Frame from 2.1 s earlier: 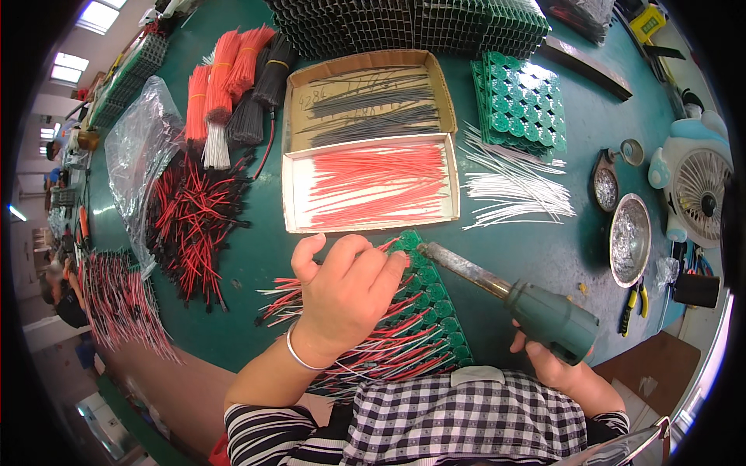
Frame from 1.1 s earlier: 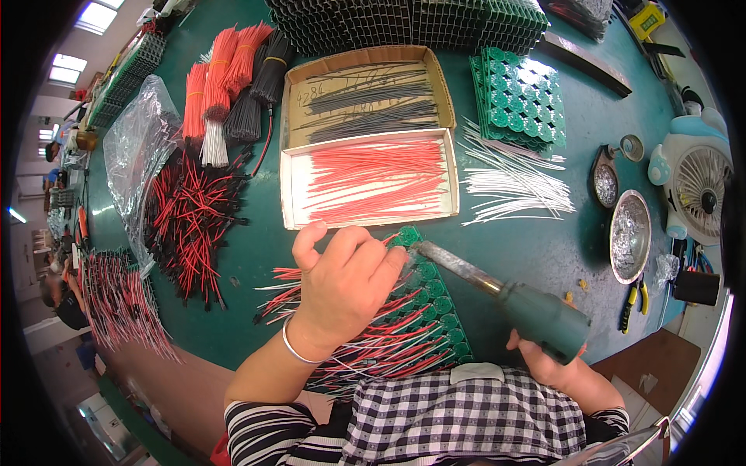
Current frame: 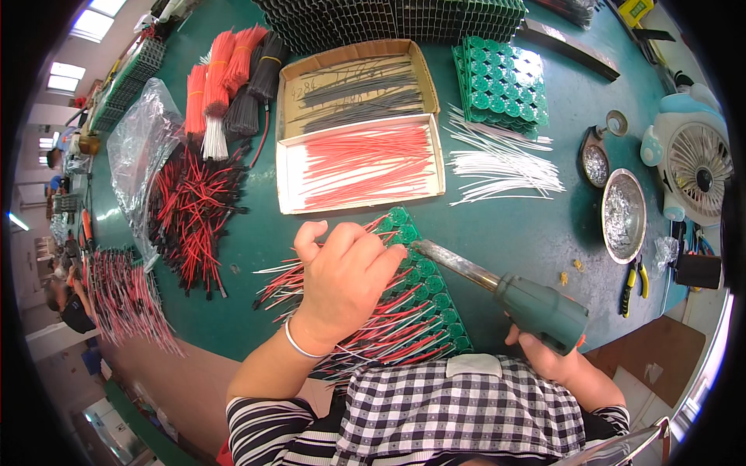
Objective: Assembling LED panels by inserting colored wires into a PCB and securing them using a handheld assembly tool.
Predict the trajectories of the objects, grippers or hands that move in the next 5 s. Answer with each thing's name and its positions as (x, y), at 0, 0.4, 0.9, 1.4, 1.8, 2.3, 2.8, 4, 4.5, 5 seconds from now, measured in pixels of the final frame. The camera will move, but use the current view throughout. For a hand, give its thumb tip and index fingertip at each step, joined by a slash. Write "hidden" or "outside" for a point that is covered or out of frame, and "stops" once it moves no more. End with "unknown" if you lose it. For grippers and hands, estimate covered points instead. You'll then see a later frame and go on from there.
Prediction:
green soldering gun: (520, 298) (514, 298) (536, 297) (540, 301) (540, 301) (532, 314) (520, 309) (565, 273) (546, 320) (536, 316)
left hand: (387, 258)/(399, 254) (390, 260)/(398, 254) (388, 256)/(399, 252) (386, 253)/(398, 249) (385, 255)/(398, 251) (398, 275)/(408, 270) (400, 276)/(410, 269) (395, 269)/(410, 265) (398, 290)/(412, 287) (402, 281)/(411, 275)
right hand: (514, 343)/(509, 320) (510, 343)/(507, 319) (527, 333)/(518, 312) (529, 338)/(522, 319) (528, 338)/(522, 320) (523, 345)/(516, 327) (517, 350)/(511, 326) (557, 320)/(554, 268) (536, 347)/(529, 327) (529, 345)/(519, 330)

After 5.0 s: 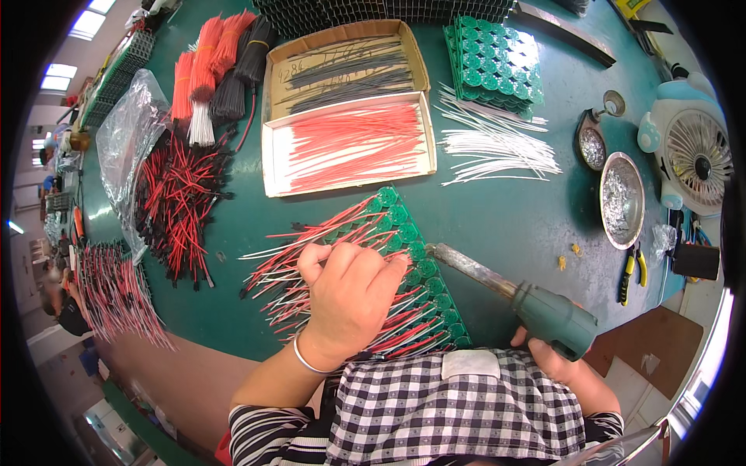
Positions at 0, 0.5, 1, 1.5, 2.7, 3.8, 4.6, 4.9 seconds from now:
green soldering gun: (534, 305) (530, 314) (526, 315) (544, 313) (542, 323) (525, 324) (533, 335) (533, 331)
left hand: (393, 269)/(402, 262) (398, 280)/(409, 273) (400, 281)/(412, 274) (396, 277)/(412, 269) (404, 291)/(418, 283) (409, 296)/(423, 293) (415, 303)/(425, 292) (413, 302)/(423, 291)
right hand: (528, 335)/(517, 320) (524, 348)/(519, 319) (523, 342)/(516, 328) (532, 340)/(525, 325) (529, 349)/(521, 335) (515, 360)/(513, 336) (522, 355)/(514, 342) (521, 351)/(517, 340)

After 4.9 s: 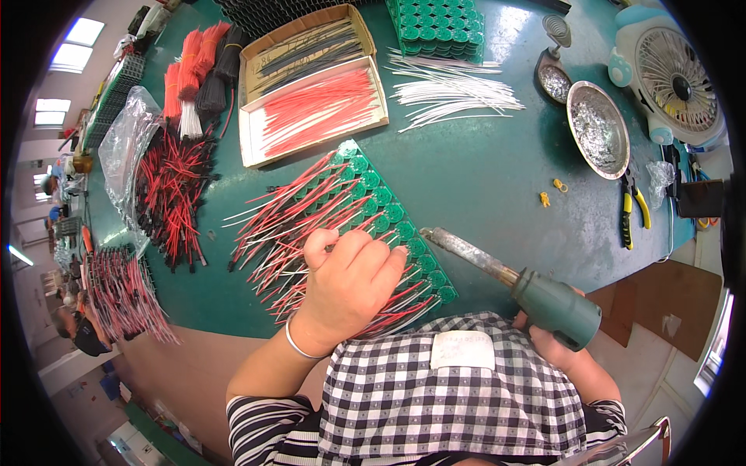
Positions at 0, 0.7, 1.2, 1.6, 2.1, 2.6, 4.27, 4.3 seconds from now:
green soldering gun: (535, 294) (527, 303) (533, 308) (550, 317) (533, 322) (530, 321) (535, 326) (541, 324)
left hand: (391, 265)/(400, 252) (395, 276)/(408, 268) (397, 276)/(409, 267) (396, 274)/(408, 266) (407, 288)/(418, 282) (409, 286)/(418, 282) (416, 295)/(423, 294) (416, 294)/(423, 293)
right hand: (525, 319)/(518, 305) (522, 330)/(513, 314) (521, 329)/(517, 314) (538, 341)/(532, 327) (527, 342)/(521, 329) (526, 339)/(518, 328) (529, 345)/(526, 333) (530, 343)/(527, 330)

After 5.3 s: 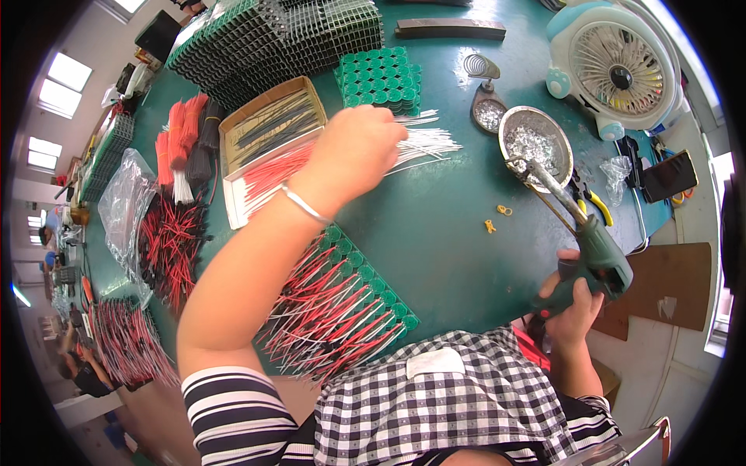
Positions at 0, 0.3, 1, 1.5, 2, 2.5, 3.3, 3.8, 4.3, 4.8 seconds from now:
green soldering gun: (594, 242) (593, 222) (572, 200) (544, 190) (539, 195) (526, 156) (471, 195) (440, 252) (432, 269) (442, 258)
bunch of black wires: (270, 121) (270, 121) (302, 111) (301, 119) (294, 107) (282, 109) (197, 278) (217, 279) stops
left hand: (391, 151)/(400, 142) (353, 135)/(358, 127) (296, 115)/(297, 108) (297, 119)/(296, 112) (294, 127)/(298, 118) (281, 116)/(285, 105) (272, 246)/(275, 237) (293, 253)/(298, 243) stops
right hand: (579, 281)/(582, 243) (580, 259)/(581, 225) (556, 237)/(553, 205) (541, 233)/(538, 202) (536, 239)/(533, 207) (525, 211)/(516, 172) (467, 247)/(454, 219) (437, 299)/(425, 272) (434, 315)/(417, 291) (436, 299)/(424, 280)

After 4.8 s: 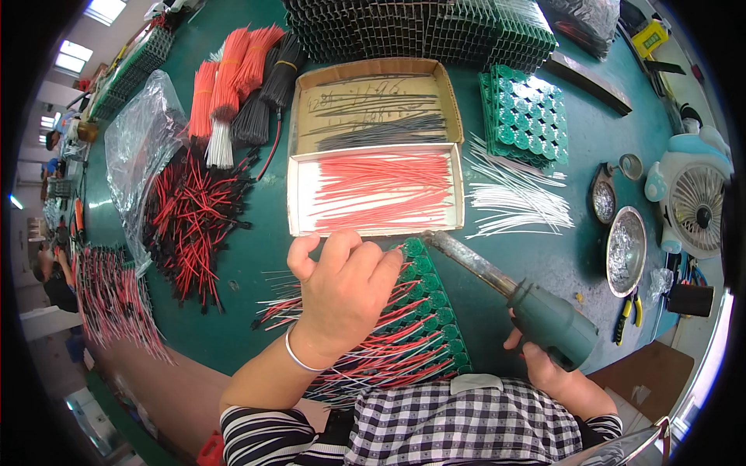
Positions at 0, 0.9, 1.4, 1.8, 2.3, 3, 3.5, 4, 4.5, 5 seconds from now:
green soldering gun: (533, 306) (520, 317) (529, 315) (544, 315) (524, 325) (542, 321) (537, 335) (523, 334) (549, 331) (531, 343)
bunch of black wires: (284, 282) (289, 288) (290, 288) (286, 290) (306, 308) (306, 307) hidden hidden hidden hidden
left hand: (387, 263)/(395, 256) (394, 277)/(404, 270) (395, 276)/(405, 269) (395, 277)/(405, 270) (404, 291)/(412, 285) (403, 288)/(413, 283) (411, 304)/(420, 299) (414, 306)/(420, 297) (410, 300)/(420, 295) (415, 316)/(428, 310)
right hand: (516, 342)/(512, 321) (510, 356)/(507, 334) (515, 352)/(511, 331) (530, 350)/(527, 323) (515, 361)/(513, 340) (527, 353)/(524, 335) (528, 363)/(523, 346) (523, 366)/(517, 341) (532, 361)/(529, 343) (524, 372)/(520, 355)

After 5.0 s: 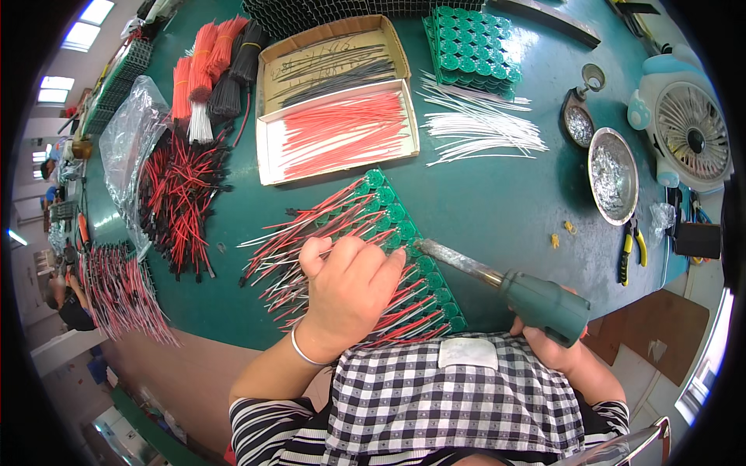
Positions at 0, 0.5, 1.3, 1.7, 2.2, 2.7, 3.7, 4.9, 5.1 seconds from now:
green soldering gun: (525, 295) (521, 295) (526, 304) (519, 304) (543, 304) (528, 312) (639, 294) (525, 325) (525, 326)
left hand: (389, 266)/(399, 257) (390, 266)/(400, 256) (396, 278)/(407, 269) (397, 277)/(407, 268) (398, 274)/(408, 267) (405, 286)/(414, 281) (404, 279)/(411, 274) (416, 289)/(425, 285) (416, 290)/(425, 284)
right hand: (520, 329)/(513, 309) (523, 320)/(512, 307) (521, 338)/(515, 319) (527, 330)/(516, 315) (533, 330)/(526, 319) (522, 345)/(516, 328) (608, 317)/(618, 281) (518, 344)/(512, 333) (519, 341)/(516, 330)

